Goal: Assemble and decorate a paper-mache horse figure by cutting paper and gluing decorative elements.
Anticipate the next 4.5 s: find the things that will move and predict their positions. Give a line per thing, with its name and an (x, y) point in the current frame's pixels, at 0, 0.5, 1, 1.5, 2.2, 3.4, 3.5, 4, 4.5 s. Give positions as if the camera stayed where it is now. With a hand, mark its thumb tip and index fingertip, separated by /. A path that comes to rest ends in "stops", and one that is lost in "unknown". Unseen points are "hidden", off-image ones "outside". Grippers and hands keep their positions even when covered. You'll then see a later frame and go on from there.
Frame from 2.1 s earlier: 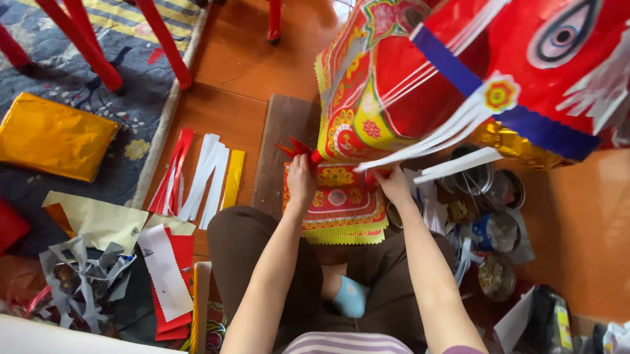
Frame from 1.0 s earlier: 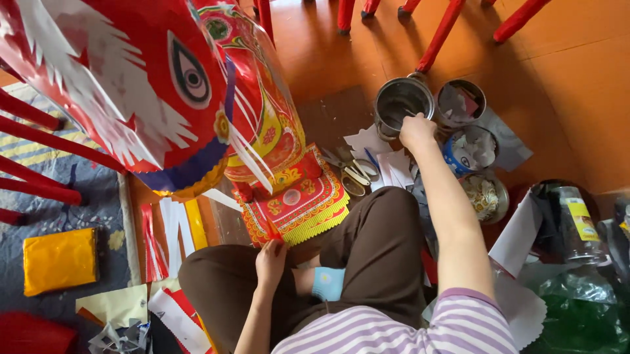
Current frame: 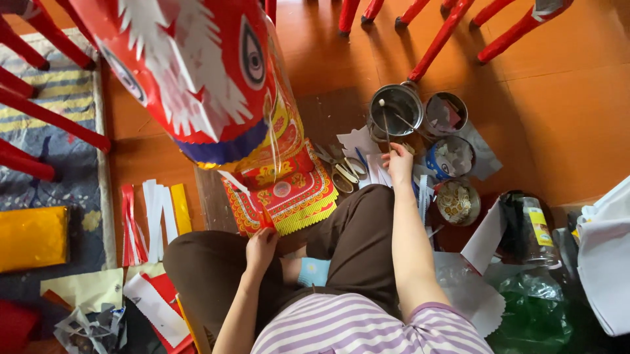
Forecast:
red and gold paper ear: (265, 218) (248, 215) (227, 212) (218, 220) (233, 218) (271, 204) (267, 197) (156, 200) outside
red and gold paper ear: (268, 220) (252, 217) (234, 210) (230, 218) (240, 218) (276, 204) (271, 198) (321, 128) outside
thin glue stick: (386, 126) (372, 127) (289, 222) (282, 229) (282, 222) (387, 132) stops
left hand: (278, 234)/(274, 233) (266, 228)/(264, 228) (241, 217)/(245, 217) (236, 225)/(242, 222) (238, 228)/(246, 226) (278, 226)/(281, 228) (277, 219)/(280, 216) (162, 209)/(170, 196) outside
right hand: (392, 150)/(390, 142) (376, 152)/(374, 145) (318, 234)/(308, 229) (312, 240)/(301, 235) (310, 229)/(304, 225) (290, 210)/(280, 203) (287, 219)/(273, 209) (310, 143)/(317, 143) outside

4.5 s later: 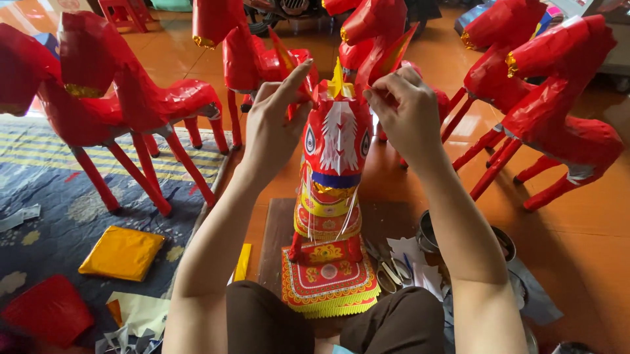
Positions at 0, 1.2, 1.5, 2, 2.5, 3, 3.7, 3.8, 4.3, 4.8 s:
red and gold paper ear: (286, 61) (305, 81) (311, 74) (305, 74) (305, 76) (308, 73) (308, 73) (308, 73) (308, 73) hidden
red and gold paper ear: (394, 57) (389, 78) (384, 76) (376, 79) (376, 77) (370, 79) (375, 74) (376, 74) (372, 75) hidden
left hand: (306, 103)/(307, 65) (309, 121)/(328, 99) (311, 125)/(338, 88) (325, 121)/(341, 79) (329, 121)/(338, 76) (343, 109)/(326, 70) (352, 88)/(354, 64) (362, 88)/(363, 61) (348, 86)/(361, 57) (283, 216)/(279, 207)
right hand: (366, 91)/(376, 94) (376, 121)/(361, 97) (383, 124)/(366, 105) (377, 137)/(362, 113) (371, 122)/(355, 124) (383, 125)/(367, 116) (384, 125)/(363, 117) (382, 124)/(360, 111) (375, 116)/(358, 112) (375, 245)/(374, 247)

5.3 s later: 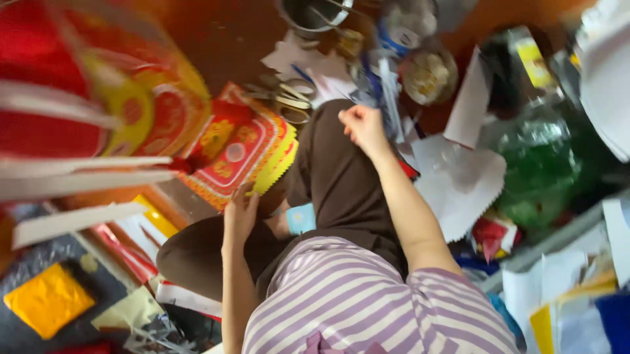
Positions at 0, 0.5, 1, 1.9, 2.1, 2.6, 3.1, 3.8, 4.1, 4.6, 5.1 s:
left hand: (256, 194)/(253, 184) (275, 191)/(272, 180) (277, 197)/(275, 184) (369, 148)/(371, 138) (364, 142)/(368, 130) (361, 143)/(367, 129) (364, 142)/(369, 129) (363, 143)/(369, 128) (364, 143)/(370, 127) (365, 144)/(370, 128) (369, 146)/(373, 131)
right hand: (341, 113)/(343, 121) (394, 151)/(394, 146) (378, 143)/(378, 147) (400, 2)/outside outside outside outside outside outside outside outside

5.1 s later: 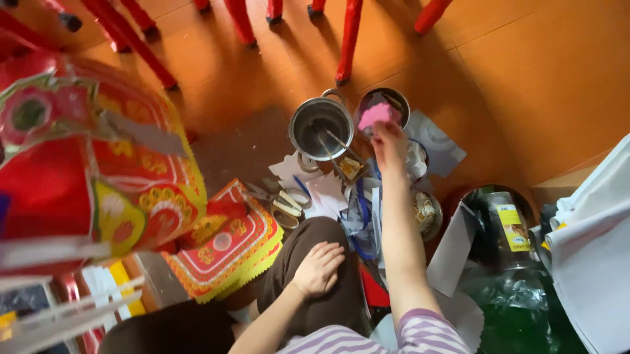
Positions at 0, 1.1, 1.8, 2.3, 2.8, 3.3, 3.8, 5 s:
thin glue stick: (326, 148) (328, 159) (278, 182) (247, 275) (245, 261) (314, 157) (335, 149) (335, 149)
pink paper flower: (377, 117) (239, 259) (228, 257) (228, 252) (226, 254) (230, 255) (248, 267) (230, 329)
small light pink paper flower: hidden hidden (315, 220) hidden hidden hidden (296, 203) (245, 295)
left hand: (337, 272)/(344, 258) (235, 267)/(235, 255) (214, 262)/(219, 253) (217, 259)/(223, 251) (213, 261)/(219, 253) (214, 262)/(220, 255) (236, 269)/(239, 261) (224, 338)/(236, 330)
right hand: (376, 124)/(381, 126) (336, 177)/(331, 166) (310, 210)/(300, 200) (287, 284)/(273, 284) (290, 277)/(273, 274) (340, 185)/(332, 172) (301, 192)/(292, 177) (256, 292)/(244, 289)

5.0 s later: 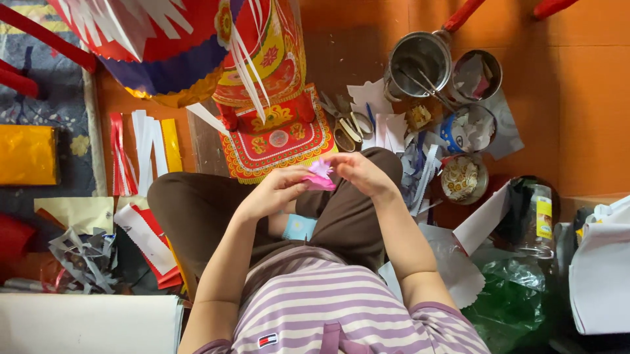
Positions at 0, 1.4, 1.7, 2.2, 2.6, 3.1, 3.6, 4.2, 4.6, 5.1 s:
thin glue stick: (423, 87) (423, 87) (423, 87) (423, 87) (423, 87) (423, 87) (431, 77) (388, 81) (393, 83) (306, 153)
pink paper flower: (319, 180) (307, 161) (309, 160) (305, 156) (314, 139) (296, 147) (297, 155) (297, 153) (298, 154) (283, 137)
small light pink paper flower: (321, 168) (311, 150) (310, 148) (306, 148) (313, 137) hidden hidden hidden hidden hidden
left hand: (312, 185)/(323, 184) (313, 155)/(315, 152) (311, 152)/(314, 151) (314, 154)/(310, 149) (297, 150)/(294, 137) (295, 142)/(289, 131) (292, 152)/(293, 148) (290, 150)/(293, 147) (288, 149)/(290, 147) (269, 137)/(272, 137)
right hand: (336, 167)/(318, 164) (310, 158)/(314, 136) (311, 155)/(314, 140) (306, 157)/(310, 146) (318, 143)/(324, 140) (378, 104)/(374, 99) (420, 109)/(419, 99) (391, 106)/(381, 106) (399, 101)/(395, 93) (346, 178)/(333, 169)

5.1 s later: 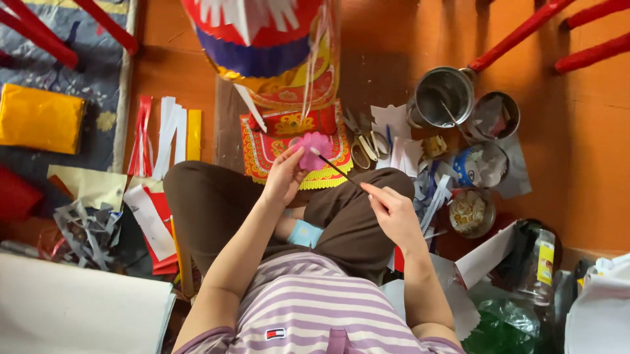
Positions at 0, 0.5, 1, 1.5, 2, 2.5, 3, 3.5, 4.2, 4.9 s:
thin glue stick: (338, 169) (337, 170) (346, 169) (444, 115) (443, 153) stops
pink paper flower: (314, 150) (310, 151) (316, 149) (337, 158) (324, 188) (267, 165) outside outside outside outside
left hand: (301, 148)/(303, 148) (296, 146)/(303, 146) (304, 145)/(310, 145) (324, 149)/(330, 148) (306, 177)/(329, 154) (272, 173)/(263, 165) unknown
right hand: (371, 198)/(360, 188) (370, 198)/(358, 188) (377, 200)/(366, 189) (449, 140)/(450, 133) (327, 197)/(325, 194) (260, 184)/(274, 172) outside unknown

